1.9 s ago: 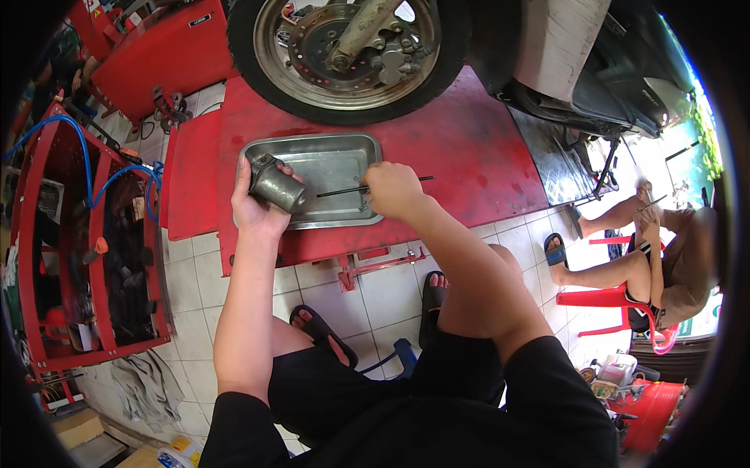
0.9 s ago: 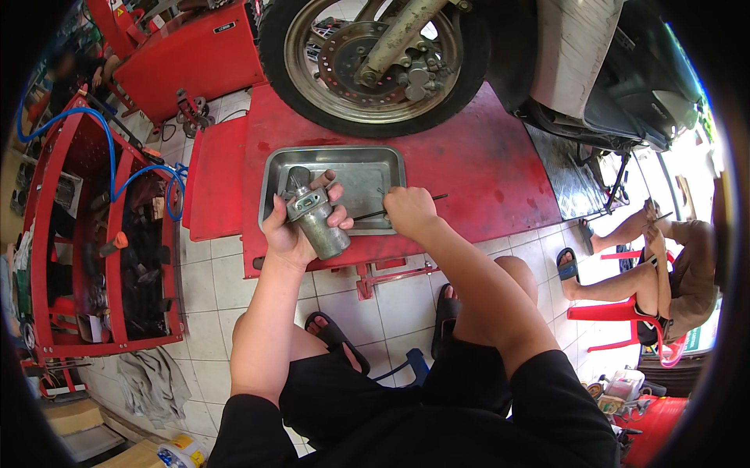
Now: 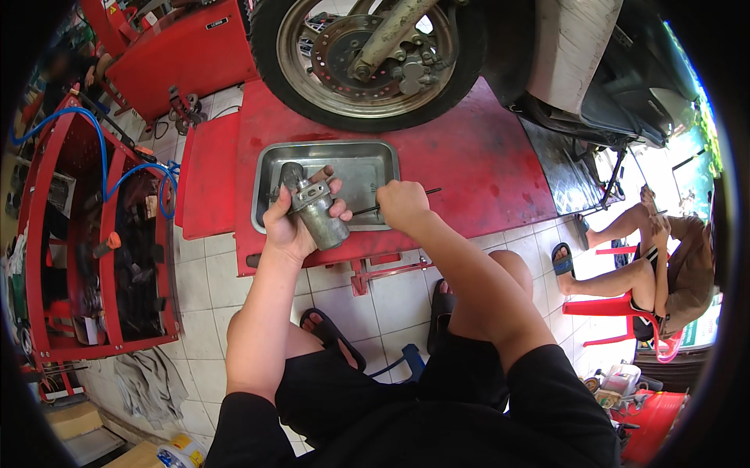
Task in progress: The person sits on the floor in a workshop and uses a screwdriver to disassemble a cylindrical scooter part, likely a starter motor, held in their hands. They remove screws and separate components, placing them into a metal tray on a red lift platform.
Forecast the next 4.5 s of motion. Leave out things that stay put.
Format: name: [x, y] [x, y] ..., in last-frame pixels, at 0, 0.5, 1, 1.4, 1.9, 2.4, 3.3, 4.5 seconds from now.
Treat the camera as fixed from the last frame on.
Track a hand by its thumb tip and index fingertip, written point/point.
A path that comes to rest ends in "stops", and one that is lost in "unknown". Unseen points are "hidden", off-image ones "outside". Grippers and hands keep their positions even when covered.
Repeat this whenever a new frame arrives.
cylindrical metal starter motor: [316, 212] [328, 217] [359, 232] [370, 238] [372, 243] [375, 249] [372, 239] [368, 235]
long black screwdriver: [394, 202] [408, 158] [435, 188] [400, 210] [399, 210] [396, 216] [435, 185] [467, 190]
left hand: [272, 188]/[331, 169] [288, 189]/[342, 174] [330, 201]/[378, 193] [346, 210]/[393, 208] [351, 212]/[394, 211] [352, 216]/[396, 217] [347, 203]/[387, 203] [347, 198]/[387, 201]
right hand: [389, 209]/[389, 204] [399, 185]/[402, 174] [405, 217]/[405, 208] [393, 228]/[391, 208] [390, 233]/[390, 212] [389, 241]/[393, 221] [426, 199]/[419, 193] [451, 197]/[450, 192]

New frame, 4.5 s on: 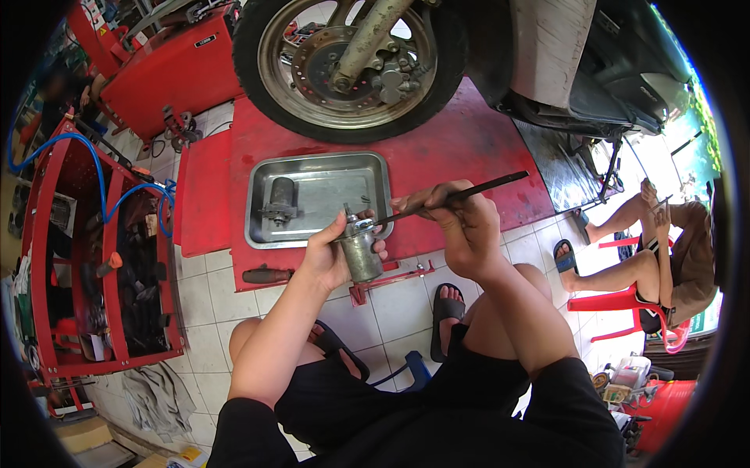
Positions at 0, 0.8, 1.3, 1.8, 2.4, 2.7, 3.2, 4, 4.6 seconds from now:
cylindrical metal starter motor: [359, 247] [359, 248] [358, 246] [357, 242] [359, 245] [363, 249] [336, 223] [303, 212] [322, 207]
long black screwdriver: [450, 198] [447, 195] [442, 181] [442, 195] [443, 200] [451, 214] [436, 179] [378, 214] [381, 200]
left hand: [334, 211]/[376, 211] [340, 210]/[372, 214] [338, 207]/[368, 212] [335, 205]/[370, 208] [343, 211]/[371, 210] [346, 215]/[375, 212] [306, 191]/[337, 193] [268, 188]/[296, 191] [289, 193]/[315, 184]
right hand: [434, 205]/[432, 201] [419, 205]/[426, 181] [424, 191]/[420, 165] [419, 203]/[415, 175] [422, 209]/[416, 199] [419, 221]/[415, 218] [406, 196]/[407, 190] [363, 226]/[369, 217] [373, 206]/[372, 199]

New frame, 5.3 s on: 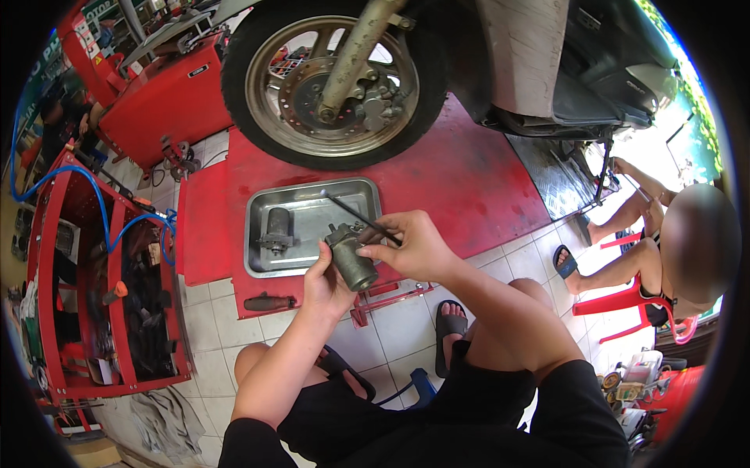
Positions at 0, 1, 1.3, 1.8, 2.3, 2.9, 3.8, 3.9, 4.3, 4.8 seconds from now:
cylindrical metal starter motor: [350, 256] [349, 259] [351, 261] [352, 259] [350, 256] [342, 246] [362, 260] stops
long black screwdriver: [373, 225] [349, 241] [344, 245] [347, 244] [345, 257] [350, 279] [362, 272] [362, 272] [367, 264] [365, 251]
left hand: [316, 239]/[353, 233] [320, 242]/[346, 236] [327, 243]/[348, 238] [328, 243]/[351, 236] [323, 244]/[349, 237] [320, 246]/[335, 228] [333, 246]/[354, 238] [333, 246]/[355, 238] [340, 249]/[357, 243] [335, 248]/[363, 244]
right hand: [366, 250]/[364, 241] [353, 254]/[354, 237] [351, 254]/[349, 241] [352, 257]/[355, 241] [352, 264]/[357, 250] [352, 261]/[359, 250] [355, 264]/[367, 251] [356, 262]/[367, 252] [363, 253]/[372, 250] [361, 262]/[373, 246]

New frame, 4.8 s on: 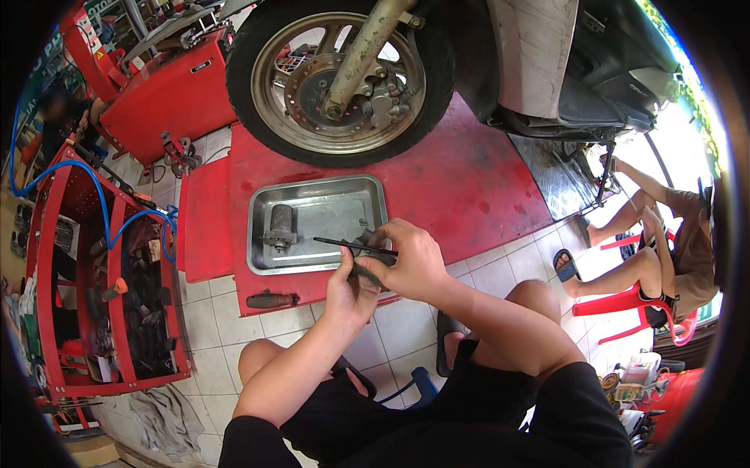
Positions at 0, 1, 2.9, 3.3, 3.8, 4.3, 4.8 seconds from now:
cylindrical metal starter motor: [370, 260] [374, 263] [378, 264] [376, 266] [379, 271] stops
long black screwdriver: [370, 248] [374, 249] [379, 257] [384, 259] [373, 246] stops
right hand: [367, 259]/[378, 243] [369, 255]/[384, 242] [373, 262]/[384, 247] [381, 262]/[386, 251] [376, 252]/[388, 248] [372, 257]/[384, 250] [371, 257]/[387, 255]

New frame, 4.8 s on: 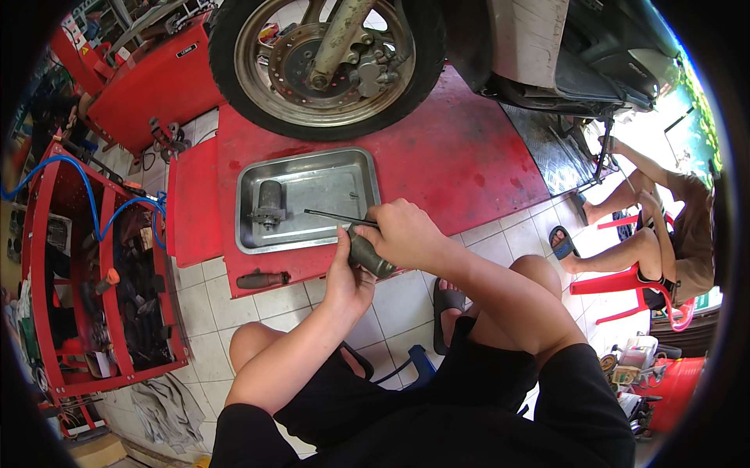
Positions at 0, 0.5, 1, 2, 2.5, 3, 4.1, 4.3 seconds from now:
cylindrical metal starter motor: [369, 250] [370, 250] [362, 240] [322, 219] [325, 218] [325, 218] [337, 222] [338, 223]
long black screwdriver: [361, 221] [363, 216] [413, 169] [386, 221] [387, 227] [386, 232] [389, 252] [390, 254]
left hand: [335, 230]/[361, 230] [338, 228]/[364, 230] [329, 217]/[358, 220] [288, 200]/[310, 196] [292, 201]/[311, 198] [292, 200]/[311, 197] [310, 196]/[332, 199] [311, 195]/[332, 200]
right hand: [363, 231]/[379, 229] [366, 229]/[380, 224] [401, 185]/[404, 183] [388, 231]/[400, 216] [386, 231]/[394, 224] [386, 237]/[388, 226] [383, 263]/[386, 252] [383, 257]/[385, 249]

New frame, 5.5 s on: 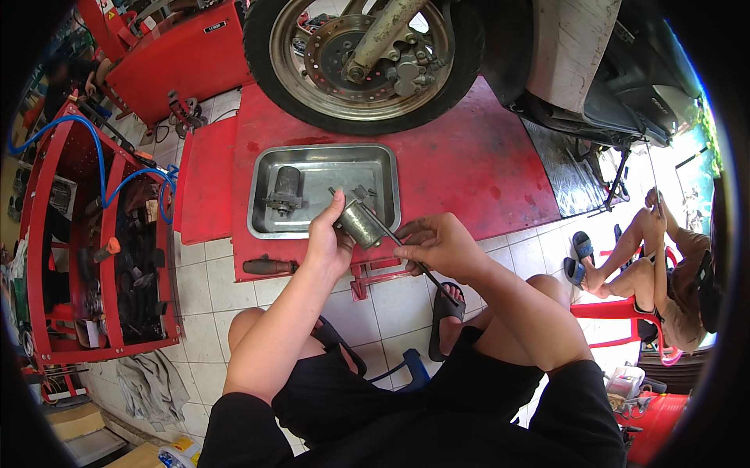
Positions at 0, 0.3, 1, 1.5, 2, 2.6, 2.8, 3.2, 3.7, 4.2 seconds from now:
cylindrical metal starter motor: [357, 220] [360, 222] [359, 222] [360, 221] [363, 224] [358, 221] [341, 212] [338, 208] [343, 209] [345, 212]
long black screwdriver: [410, 254] [413, 254] [412, 249] [408, 239] [410, 246] [403, 257] [399, 244] [397, 230] [394, 239] [403, 230]
left hand: [336, 189]/[356, 196] [338, 190]/[358, 197] [336, 190]/[354, 196] [339, 190]/[356, 196] [342, 194]/[358, 200] [357, 197]/[354, 198] [341, 189]/[336, 188] [318, 179]/[331, 183] [322, 181]/[336, 185] [320, 185]/[338, 190]
right hand: [398, 250]/[400, 240] [396, 256]/[399, 241] [400, 249]/[404, 229] [404, 237]/[405, 220] [406, 245]/[402, 228] [389, 250]/[396, 237] [396, 257]/[409, 244] [401, 237]/[407, 237] [396, 243]/[391, 254] [404, 239]/[412, 235]

